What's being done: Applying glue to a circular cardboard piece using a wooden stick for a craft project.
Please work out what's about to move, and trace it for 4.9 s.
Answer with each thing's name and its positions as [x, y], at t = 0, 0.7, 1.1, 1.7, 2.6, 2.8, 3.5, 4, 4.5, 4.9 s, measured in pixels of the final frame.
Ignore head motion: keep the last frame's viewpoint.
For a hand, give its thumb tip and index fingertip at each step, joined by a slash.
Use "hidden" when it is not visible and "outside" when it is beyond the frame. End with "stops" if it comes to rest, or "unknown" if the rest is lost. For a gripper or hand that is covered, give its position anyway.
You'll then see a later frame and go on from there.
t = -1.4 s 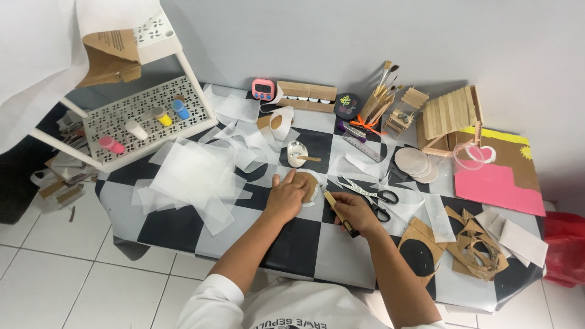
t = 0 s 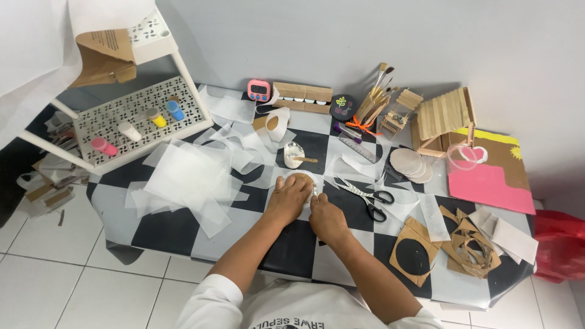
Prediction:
yellow and black utility knife: [316, 196] [321, 197] [319, 196] [330, 205] [318, 192] [316, 190] [315, 189] [328, 194] [318, 188] [318, 189]
right hand: [318, 213]/[316, 199] [324, 215]/[320, 199] [322, 216]/[317, 201] [331, 206]/[326, 196] [323, 203]/[319, 193] [322, 206]/[317, 194] [320, 206]/[317, 193] [334, 201]/[328, 190] [327, 199]/[320, 191] [323, 206]/[318, 194]

